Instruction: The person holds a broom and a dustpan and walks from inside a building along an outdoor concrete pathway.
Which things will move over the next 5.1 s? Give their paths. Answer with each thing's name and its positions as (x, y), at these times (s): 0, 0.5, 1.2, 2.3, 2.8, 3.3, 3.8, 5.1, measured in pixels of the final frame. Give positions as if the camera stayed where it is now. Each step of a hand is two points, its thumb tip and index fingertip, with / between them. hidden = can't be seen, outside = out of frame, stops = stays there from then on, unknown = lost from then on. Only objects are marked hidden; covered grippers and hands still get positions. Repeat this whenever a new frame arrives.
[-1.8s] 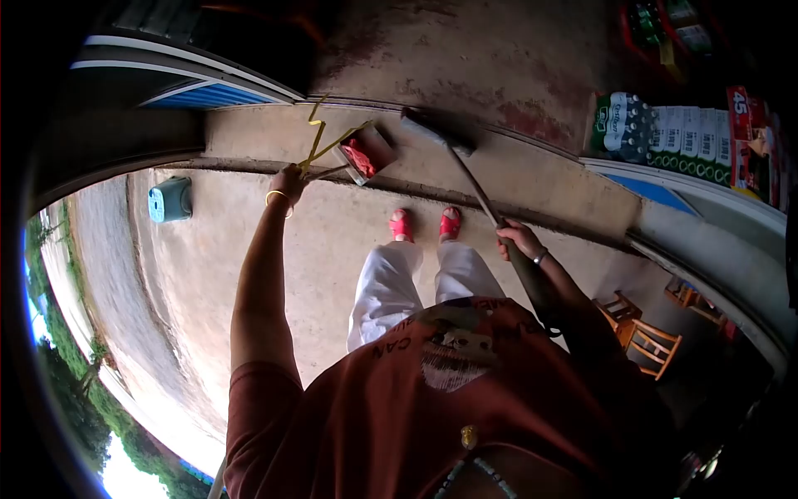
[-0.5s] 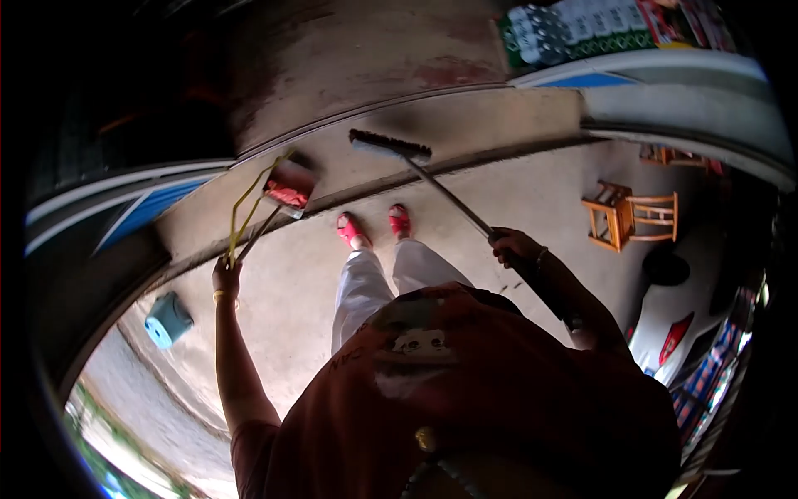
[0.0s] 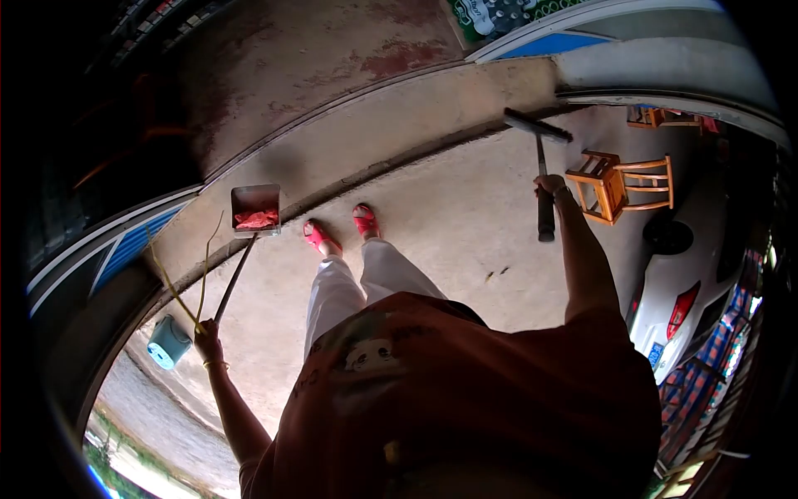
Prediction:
grey long-handled broom: (542, 162) (536, 128) (541, 126) (233, 358) (225, 378) (163, 389) (150, 394) (151, 417)
long-handled metal dustpan: (256, 210) (279, 208) (272, 212) (243, 405) (231, 425) (218, 425) (209, 429) (201, 446)
yellow plastic strap: (193, 306) (214, 305) (216, 324) (266, 464) (256, 467) (254, 476) (243, 476) (225, 476)
crumpled red plastic bag: (256, 220) (279, 217) (274, 222) (247, 409) (235, 427) (222, 427) (212, 431) (204, 447)
left hand: (214, 323)/(211, 323) (237, 332)/(233, 331) (241, 347)/(237, 347) (279, 465)/(277, 465) (268, 470)/(266, 471) (263, 476)/(261, 477) (249, 476)/(249, 477) (231, 478)/(230, 478)
right hand: (533, 179)/(534, 185) (536, 149)/(537, 147) (562, 134)/(569, 139) (242, 355)/(251, 359) (219, 374)/(222, 376) (157, 383)/(157, 385) (146, 391)/(149, 395) (146, 415)/(150, 417)

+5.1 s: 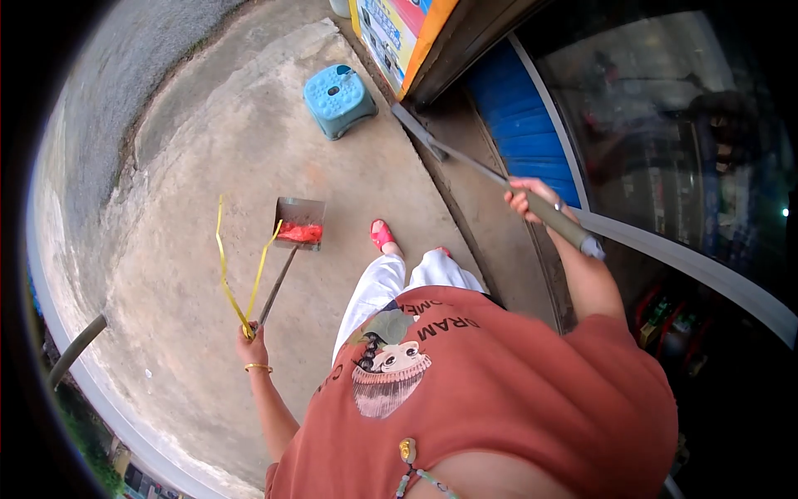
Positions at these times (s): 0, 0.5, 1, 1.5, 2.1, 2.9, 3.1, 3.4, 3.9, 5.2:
grey long-handled broom: (484, 171) (491, 183) (394, 33) outside outside outside outside outside outside outside
long-handled metal dustpan: (301, 223) (293, 188) (254, 119) (222, 80) (196, 37) outside outside outside outside outside
yellow plastic strap: (241, 302) (224, 265) (182, 205) (147, 143) (133, 80) (155, 6) outside outside outside outside
crumpled red plastic bag: (301, 233) (292, 198) (253, 128) (219, 88) (191, 43) outside outside outside outside outside
left hand: (260, 328)/(254, 325) (241, 291)/(235, 289) (198, 227)/(193, 225) (151, 164)/(149, 162) (130, 95)/(130, 92) (152, 12)/(151, 12) outside outside outside outside
right hand: (512, 182)/(509, 194) (512, 164)/(516, 171) (406, 17)/(407, 15) outside outside outside outside outside outside outside

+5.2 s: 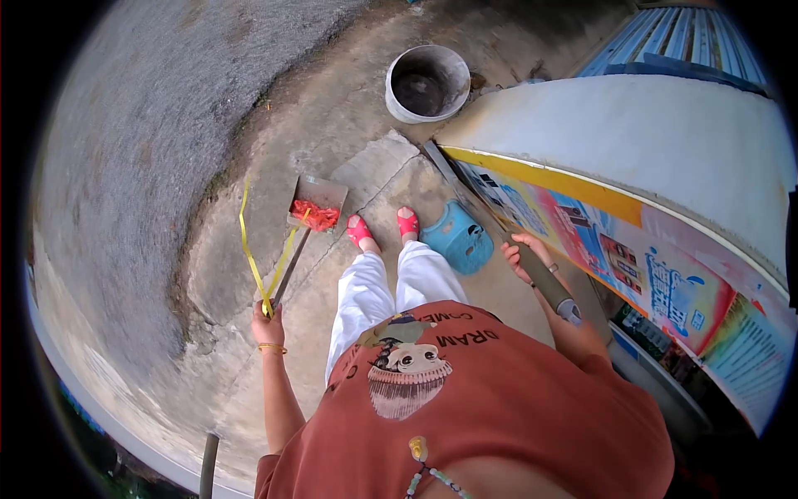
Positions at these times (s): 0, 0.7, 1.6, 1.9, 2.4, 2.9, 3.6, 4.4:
grey long-handled broom: (486, 217) (453, 153) (413, 150) (400, 175) (353, 186) (364, 197) (358, 214) (357, 223)
long-handled metal dustpan: (317, 203) (317, 190) (280, 204) (274, 210) (276, 190) (269, 188) (271, 201) (272, 214)
yellow plastic strap: (258, 272) (262, 262) (244, 265) (247, 258) (251, 203) (247, 171) (256, 176) (255, 190)
crumpled red plastic bag: (314, 215) (315, 200) (279, 212) (270, 218) (272, 199) (264, 196) (267, 207) (269, 219)
left hand: (279, 306)/(270, 301) (278, 293)/(269, 287) (259, 295)/(250, 290) (256, 286)/(247, 282) (253, 234)/(247, 231) (247, 205)/(242, 201) (252, 209)/(248, 204) (254, 223)/(248, 219)
right hand: (513, 233)/(508, 242) (453, 123)/(448, 131) (461, 159)/(456, 168) (444, 187)/(440, 196) (358, 208)/(359, 216) (404, 229)/(406, 227) (410, 252)/(414, 235) (407, 261)/(411, 242)

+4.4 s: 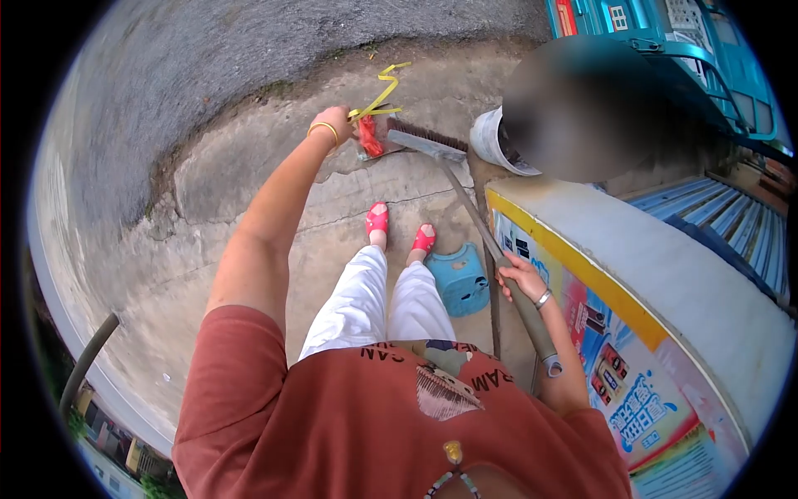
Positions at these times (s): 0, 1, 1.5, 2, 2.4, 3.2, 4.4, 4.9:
grey long-handled broom: (466, 203) (469, 248) (471, 266) (465, 243) (457, 245) (458, 237) (483, 221) (489, 275)
long-handled metal dustpan: (378, 135) (369, 148) (358, 127) (364, 145) (362, 140) (341, 117) (401, 96) (357, 80)
yellow plastic strap: (379, 99) (282, 133) (270, 147) (292, 153) (309, 155) (297, 175) (303, 177) (266, 198)
crumpled red plastic bag: (369, 137) (361, 158) (357, 136) (358, 150) (354, 149) (341, 128) (397, 109) (360, 90)
left hand: (352, 129)/(346, 121) (301, 173)/(290, 171) (296, 177)/(286, 180) (312, 190)/(299, 189) (333, 190)/(323, 189) (325, 193)/(314, 189) (349, 191)/(338, 187) (302, 196)/(292, 193)
right hand: (503, 269)/(503, 252) (504, 367)/(514, 337) (511, 388)/(521, 358) (502, 342)/(506, 313) (493, 347)/(498, 317) (508, 366)/(512, 334) (537, 318)/(530, 313) (535, 360)/(530, 352)

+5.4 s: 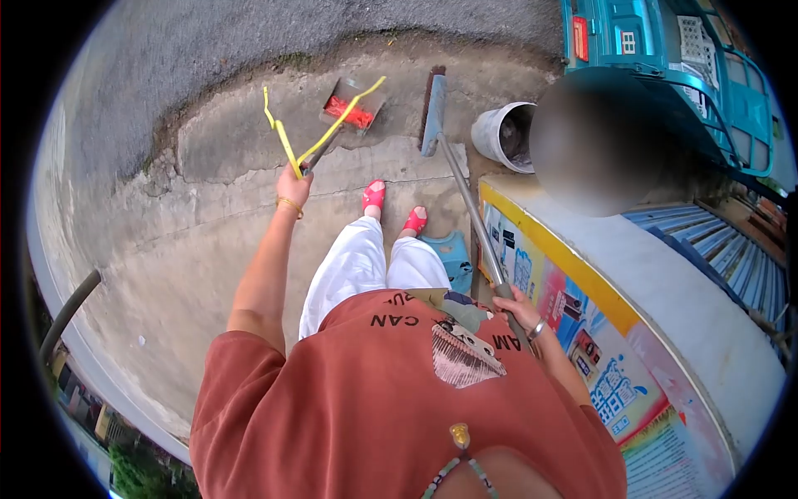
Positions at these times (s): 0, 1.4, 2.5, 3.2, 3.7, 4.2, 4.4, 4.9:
grey long-handled broom: (464, 191) (405, 180) (554, 189) (613, 286) (498, 283) (338, 331) (255, 294) (179, 342)
long-handled metal dustpan: (352, 107) (355, 143) (371, 116) (383, 150) (308, 234) (240, 346) (217, 361) (194, 395)
yellow plastic strap: (292, 150) (343, 102) (259, 154) (236, 233) (229, 323) (231, 399) (220, 403) (212, 424)
crumpled red plastic bag: (349, 114) (350, 144) (365, 127) (384, 162) (312, 242) (246, 349) (221, 363) (198, 396)
left hand: (309, 174)/(303, 166) (317, 122)/(324, 120) (272, 184)/(270, 175) (274, 248)/(258, 228) (255, 320)/(250, 321) (250, 395)/(243, 393) (236, 401)/(231, 399) (221, 421)/(218, 421)
right hand: (497, 300)/(493, 288) (421, 230)/(424, 235) (552, 277)/(554, 272) (586, 373)/(585, 355) (540, 413)/(530, 394) (479, 411)/(485, 405) (445, 397)/(451, 396) (296, 401)/(301, 398)

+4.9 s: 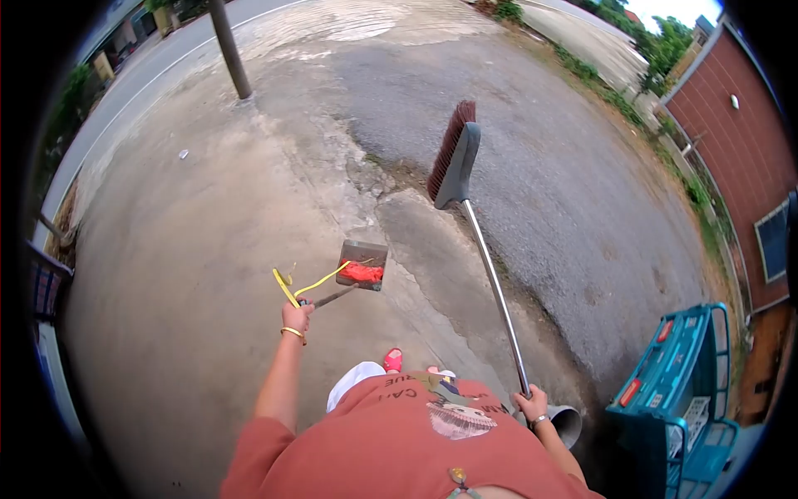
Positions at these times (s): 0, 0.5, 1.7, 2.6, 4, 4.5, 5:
grey long-handled broom: (486, 262) (412, 193) (265, 183) (206, 118) (171, 93) (169, 93) (175, 77)
long-handled metal dustpan: (362, 266) (259, 236) (155, 228) (151, 157) (152, 115) (154, 106) (157, 91)
yellow plastic strap: (292, 288) (210, 284) (136, 255) (133, 174) (141, 121) (142, 113) (142, 99)
crumpled red plastic bag: (362, 272) (261, 242) (154, 231) (151, 158) (152, 115) (153, 107) (157, 92)
white paper scrap: (183, 153) (183, 153) (183, 153) (183, 153) (183, 153) (152, 107) (156, 92)
left hand: (311, 307)/(307, 302) (230, 292)/(225, 290) (147, 254)/(144, 255) (139, 172)/(137, 173) (143, 121)/(143, 123) (145, 112)/(144, 113) (145, 98)/(145, 99)
right hand: (517, 394)/(524, 396) (487, 318)/(496, 319) (292, 195)/(292, 194) (218, 117)/(218, 116) (174, 90)/(176, 89) (176, 81)/(179, 81) (182, 70)/(186, 69)

